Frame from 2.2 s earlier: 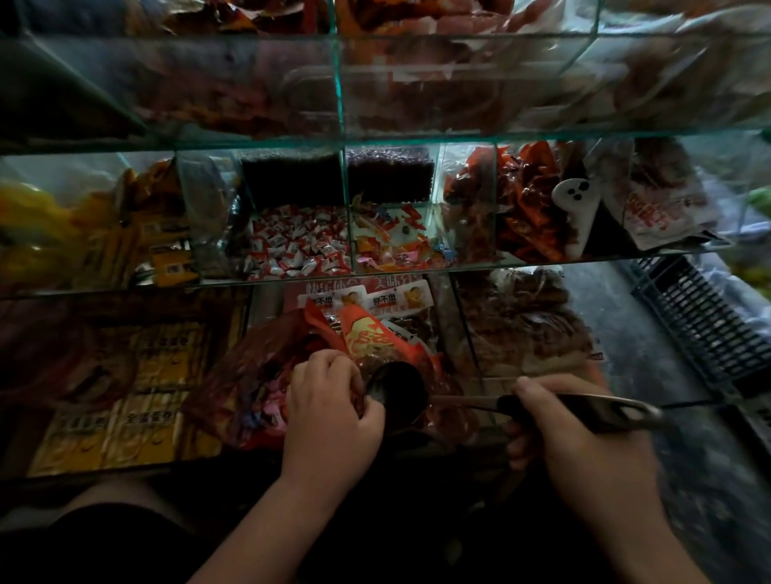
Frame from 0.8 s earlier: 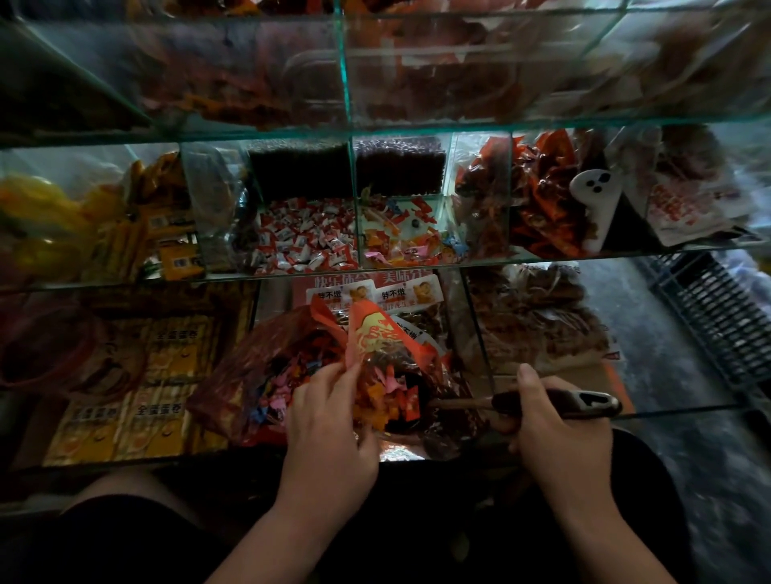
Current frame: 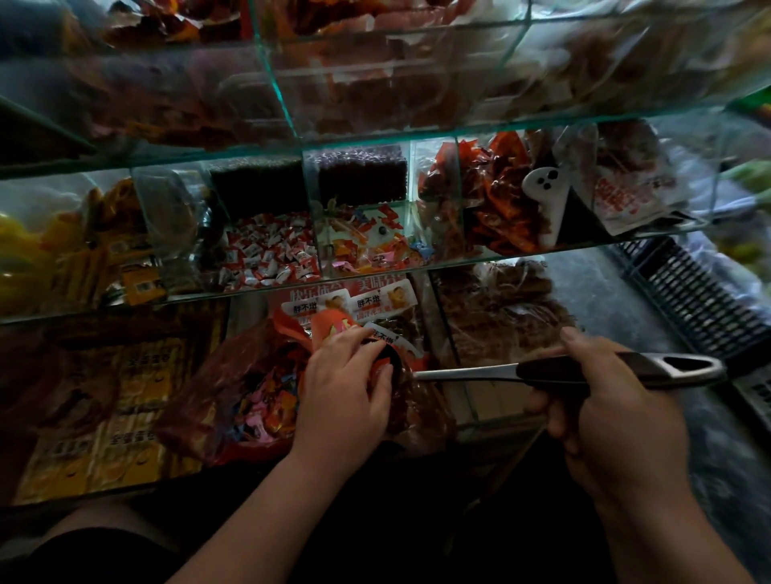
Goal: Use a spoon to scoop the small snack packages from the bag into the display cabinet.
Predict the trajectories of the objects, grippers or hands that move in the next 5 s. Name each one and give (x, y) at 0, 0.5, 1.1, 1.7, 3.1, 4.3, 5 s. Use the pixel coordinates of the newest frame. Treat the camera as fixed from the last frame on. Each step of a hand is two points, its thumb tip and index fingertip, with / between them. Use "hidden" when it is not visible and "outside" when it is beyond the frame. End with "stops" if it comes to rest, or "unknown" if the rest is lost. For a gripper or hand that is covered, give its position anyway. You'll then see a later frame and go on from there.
metal ladle with black handle: (518, 372) (555, 291) (430, 228) (470, 389) (409, 389) (515, 368) (485, 240)
orange and clear snack bag: (392, 391) (392, 391) (392, 391) (392, 391) (350, 372) (371, 389) (371, 389)
scoop of wrapped candies: (373, 371) (394, 275) (392, 242) hidden hidden hidden hidden
scoop of wrapped candies: hidden hidden hidden hidden hidden (368, 354) (386, 220)
left hand: (388, 364)/(381, 340) (401, 271)/(398, 255) (378, 229)/(382, 218) (337, 384)/(325, 363) (317, 393)/(316, 393) (379, 364)/(359, 317) (377, 229)/(343, 199)
right hand: (579, 330)/(536, 355) (633, 248)/(572, 283) (423, 248)/(424, 236) (531, 387)/(505, 371) (390, 384)/(386, 382) (486, 344)/(491, 354) (469, 228)/(461, 223)

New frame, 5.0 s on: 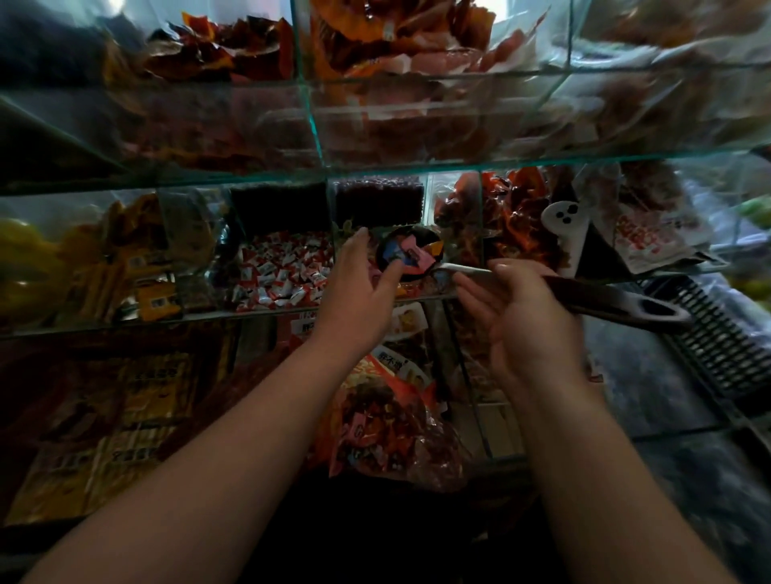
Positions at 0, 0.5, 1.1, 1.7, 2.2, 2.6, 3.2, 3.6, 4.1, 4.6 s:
metal ladle with black handle: (512, 279) (475, 298) (479, 457) (404, 423) (433, 430) (470, 431) (536, 416) (545, 344) (439, 286) (514, 359)
orange and clear snack bag: (388, 424) (388, 424) (375, 414) (369, 405) (377, 406) (378, 404) (386, 429) stops
scoop of wrapped candies: hidden hidden hidden hidden hidden (352, 432) (382, 392) (408, 310) (389, 274) hidden
left hand: (399, 259)/(365, 226) (382, 323)/(376, 297) (336, 432)/(345, 378) (331, 444)/(332, 365) (335, 447)/(336, 368) (342, 446)/(332, 368) (386, 404)/(372, 356) (408, 316)/(405, 282) (359, 323)/(354, 295) (357, 370)/(357, 359)
right hand: (495, 266)/(488, 260) (446, 306)/(436, 299) (453, 444)/(442, 462) (387, 429)/(373, 425) (409, 422)/(404, 423) (450, 421)/(440, 421) (502, 405)/(487, 394) (515, 331)/(502, 318) (425, 317)/(413, 277) (508, 356)/(497, 335)

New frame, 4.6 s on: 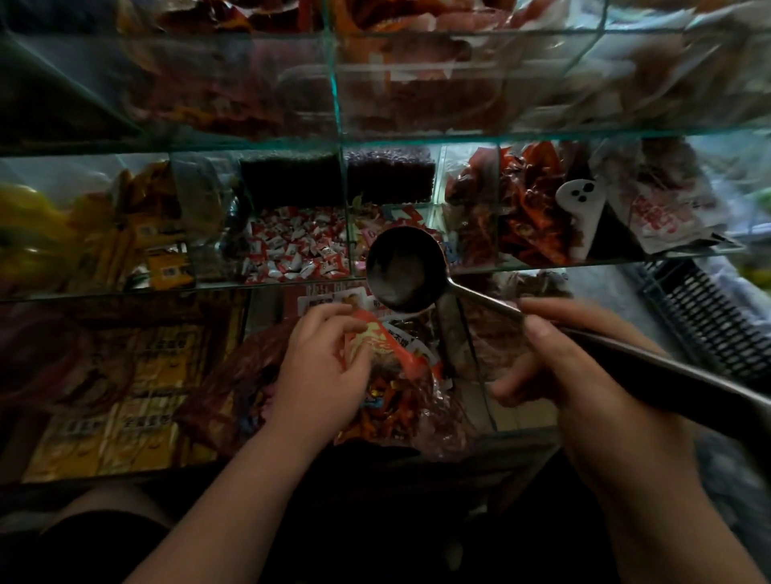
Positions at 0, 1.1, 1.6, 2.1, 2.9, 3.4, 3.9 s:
metal ladle with black handle: (536, 323) (413, 409) (406, 410) (433, 408) (521, 415) (566, 413) (559, 277)
orange and clear snack bag: (398, 395) (378, 380) (379, 381) (381, 384) (393, 383) (411, 395) (411, 395)
scoop of wrapped candies: hidden hidden hidden hidden (387, 389) (406, 349) (440, 222)
left hand: (371, 339)/(371, 329) (341, 419)/(340, 343) (345, 425)/(342, 346) (344, 428)/(344, 346) (384, 402)/(366, 333) (408, 374)/(389, 322) (438, 240)/(419, 201)
right hand: (532, 318)/(519, 299) (390, 400)/(387, 411) (393, 412)/(389, 422) (409, 389)/(405, 398) (509, 388)/(496, 397) (525, 405)/(502, 383) (531, 259)/(524, 246)

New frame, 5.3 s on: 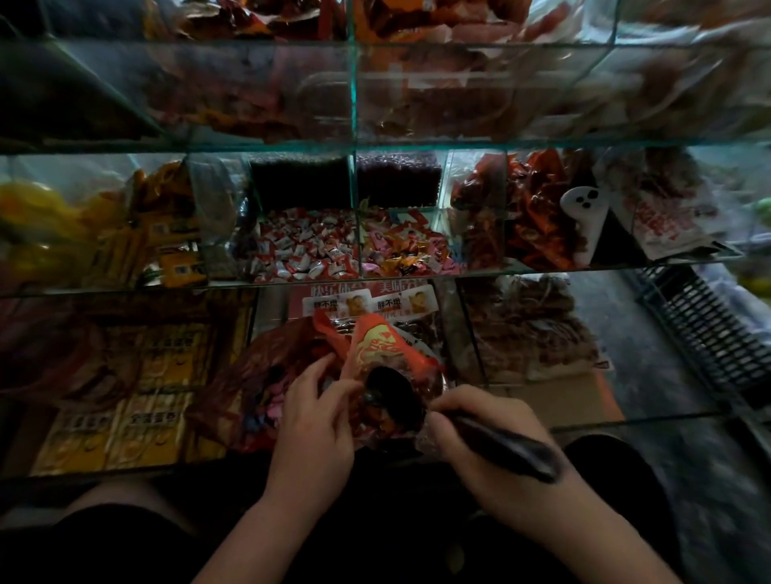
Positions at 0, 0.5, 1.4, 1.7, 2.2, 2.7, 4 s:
metal ladle with black handle: (446, 419) (422, 412) (485, 411) (453, 417) (506, 404) (553, 399) (470, 231)
orange and clear snack bag: (393, 376) (385, 382) (397, 377) (396, 382) (397, 377) (413, 388) (413, 388)
scoop of wrapped candies: hidden hidden (381, 396) (382, 395) (385, 395) (410, 378) (417, 246)
left hand: (347, 411)/(362, 392) (358, 421)/(364, 379) (367, 417)/(361, 364) (355, 418)/(354, 366) (362, 416)/(360, 367) (393, 390)/(390, 362) (406, 279)/(390, 242)
right hand: (428, 417)/(426, 416) (409, 407)/(411, 422) (484, 383)/(474, 399) (438, 401)/(435, 416) (521, 371)/(511, 390) (579, 363)/(563, 388) (453, 239)/(449, 243)

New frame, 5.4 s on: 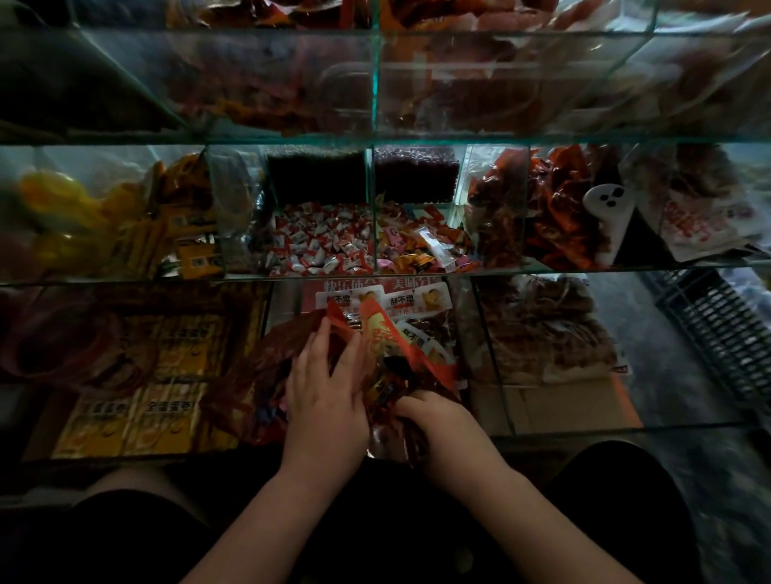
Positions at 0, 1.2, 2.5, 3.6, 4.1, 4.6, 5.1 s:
metal ladle with black handle: (410, 431) (417, 398) (543, 409) (560, 275) (481, 236) (573, 326) (473, 399)
orange and clear snack bag: (400, 373) (396, 371) (414, 390) (414, 390) (414, 390) (414, 390) (405, 389)
scoop of wrapped candies: hidden hidden (406, 377) (438, 236) (400, 250) stops
left hand: (353, 394)/(354, 331) (361, 400)/(373, 367) (402, 397)/(388, 350) (431, 251)/(421, 207) (379, 296)/(395, 284) (371, 375)/(376, 364) (364, 385)/(374, 351)
right hand: (393, 438)/(385, 419) (398, 388)/(394, 397) (582, 366)/(551, 395) (569, 251)/(552, 253) (468, 253)/(464, 238) (547, 401)/(589, 411) (449, 395)/(446, 395)

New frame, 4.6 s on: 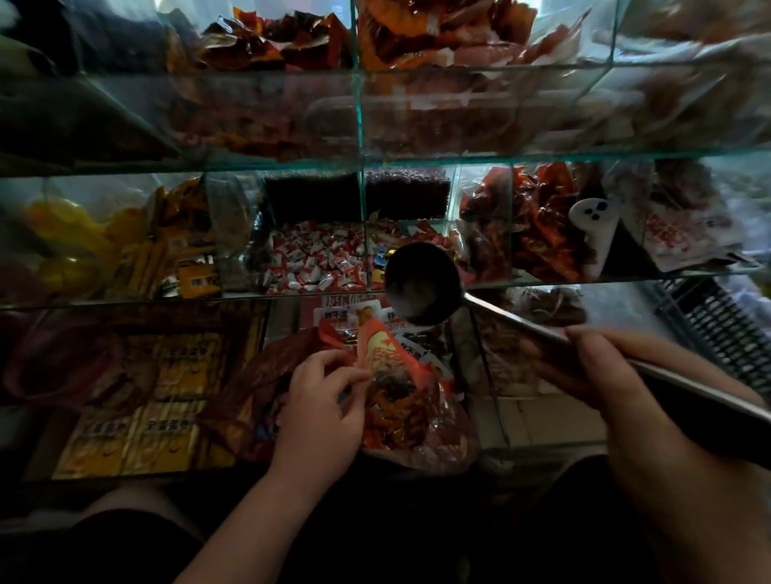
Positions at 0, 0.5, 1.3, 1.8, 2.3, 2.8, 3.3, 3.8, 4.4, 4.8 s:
metal ladle with black handle: (542, 337) (457, 410) (421, 415) (424, 410) (416, 429) (475, 407) (534, 408) (543, 382) (498, 246) (509, 282)
orange and clear snack bag: (407, 403) (397, 403) (387, 395) (387, 396) (387, 395) (393, 399) (416, 403) stops
scoop of wrapped candies: hidden hidden hidden hidden hidden (368, 416) (387, 398) (387, 352) (428, 221) (421, 269)
left hand: (363, 389)/(369, 378) (357, 399)/(367, 365) (362, 431)/(361, 363) (374, 429)/(358, 363) (377, 431)/(350, 365) (377, 432)/(350, 367) (404, 417)/(376, 359) (398, 357)/(376, 310) (426, 238)/(403, 199) (385, 313)/(380, 301)
right hand: (520, 409)/(558, 418) (434, 407)/(432, 406) (406, 409)/(408, 411) (409, 405)/(407, 405) (404, 427)/(403, 426) (485, 369)/(472, 384) (566, 370)/(548, 397) (542, 385)/(538, 377) (492, 246)/(496, 243) (489, 275)/(474, 290)

